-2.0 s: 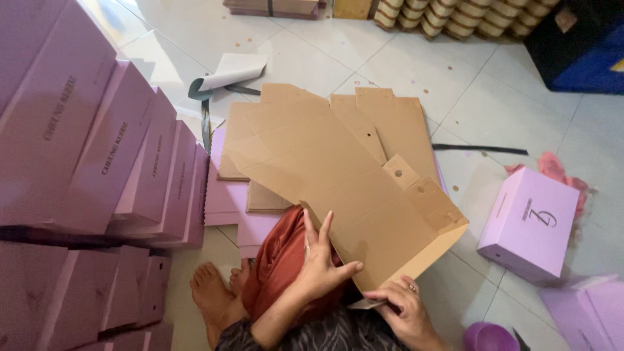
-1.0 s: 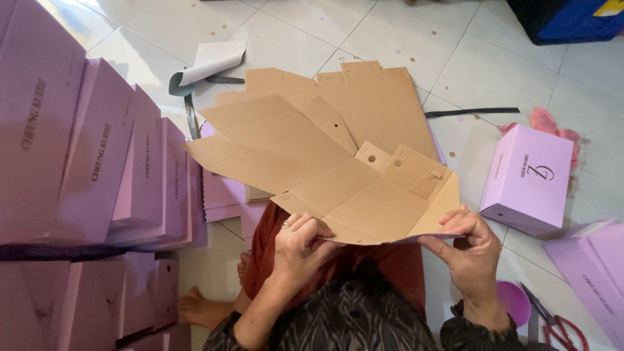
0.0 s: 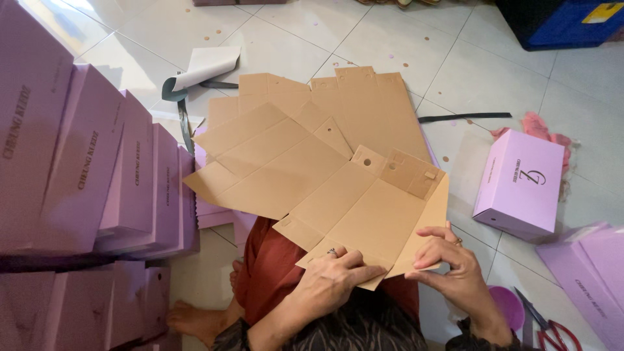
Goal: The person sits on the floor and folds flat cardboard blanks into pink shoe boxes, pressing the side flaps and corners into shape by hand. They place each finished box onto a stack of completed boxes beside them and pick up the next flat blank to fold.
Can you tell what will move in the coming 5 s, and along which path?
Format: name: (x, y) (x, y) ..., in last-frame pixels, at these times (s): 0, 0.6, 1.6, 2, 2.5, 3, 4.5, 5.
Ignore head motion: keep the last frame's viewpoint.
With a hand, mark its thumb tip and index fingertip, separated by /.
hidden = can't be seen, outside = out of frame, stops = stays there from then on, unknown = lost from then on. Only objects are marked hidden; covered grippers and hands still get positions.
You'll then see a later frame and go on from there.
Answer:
pink and brown cardboard shoe box blank: (322, 190) (322, 185) (315, 178) (314, 186) (298, 190) (297, 193) (302, 198) (300, 199)
left hand: (357, 279)/(382, 269) (369, 293)/(386, 286) (401, 254)/(394, 250) (421, 252)/(413, 248) (426, 247)/(416, 243) (422, 256)/(417, 254) (413, 273)/(405, 272) (408, 266)/(409, 266)
right hand: (405, 277)/(421, 271) (407, 252)/(417, 250) (412, 259)/(430, 215) (418, 256)/(433, 229) (426, 253)/(420, 254) (419, 263)/(414, 264) (414, 298)/(411, 295) (422, 290)/(410, 287)

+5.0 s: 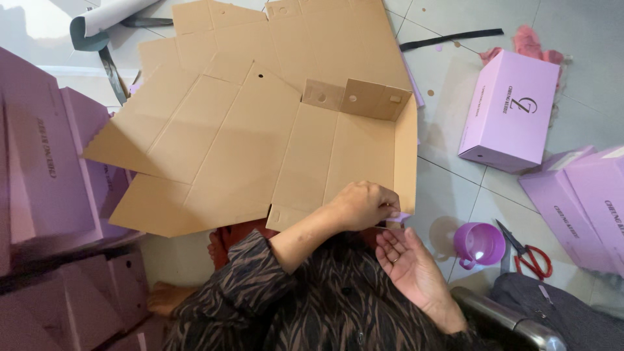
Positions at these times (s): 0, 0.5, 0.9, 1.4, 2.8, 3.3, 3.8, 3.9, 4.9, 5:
pink and brown cardboard shoe box blank: (273, 156) (272, 152) (272, 147) (271, 146) (271, 142) (271, 142) (270, 148) (271, 146) (289, 145) (292, 151)
left hand: (393, 214)/(394, 213) (385, 220)/(386, 221) (387, 221)/(390, 222) (388, 229)/(382, 228) (388, 232)/(378, 232) (388, 231)/(380, 230) (379, 227)/(382, 227) (377, 229)/(381, 229) (361, 257)/(368, 245) (357, 259)/(364, 248)
right hand: (407, 234)/(395, 231) (395, 242)/(387, 238) (391, 244)/(384, 242) (385, 249)/(378, 244) (385, 248)/(372, 245) (382, 248)/(372, 244) (390, 248)/(375, 246) (388, 248)/(375, 247) (376, 249)/(373, 251) (370, 252)/(372, 251)

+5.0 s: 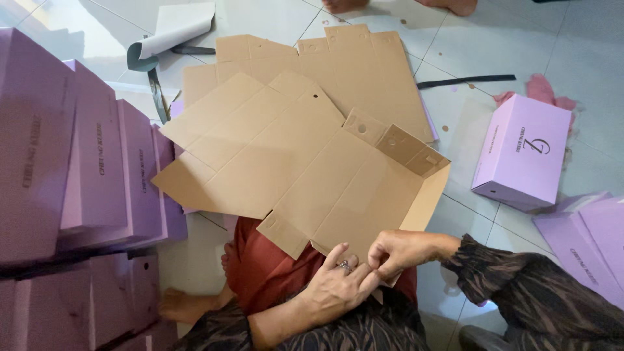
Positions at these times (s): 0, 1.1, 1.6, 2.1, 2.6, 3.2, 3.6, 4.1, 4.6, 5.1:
pink and brown cardboard shoe box blank: (310, 173) (319, 163) (319, 158) (329, 158) (348, 169) (357, 167) (396, 126) (399, 130) (397, 117) (398, 99)
left hand: (367, 284)/(374, 273) (355, 264)/(355, 261) (355, 261)/(357, 260) (338, 265)/(339, 263) (268, 209)/(272, 200) (284, 199)/(284, 160) (297, 178)/(296, 147) (301, 183)/(287, 149) (299, 184)/(242, 135) (303, 154)/(252, 110)
right hand: (380, 279)/(382, 278) (365, 258)/(367, 254) (363, 273)/(371, 264) (387, 251)/(384, 229) (444, 168)/(422, 169) (448, 185)/(431, 175) (458, 191)/(471, 169) (446, 195)/(482, 161) (447, 190)/(516, 147) (449, 186)/(524, 146)

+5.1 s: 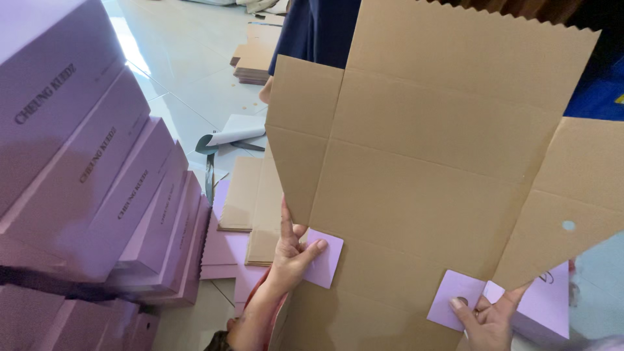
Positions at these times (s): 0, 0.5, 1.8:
pink and brown cardboard shoe box blank: (409, 210) (405, 221) (441, 205)
left hand: (322, 242)/(286, 197) (317, 252)/(321, 217) (324, 253)/(324, 184)
right hand: (457, 300)/(527, 271) (469, 306)/(488, 271) (532, 294)/(558, 264)

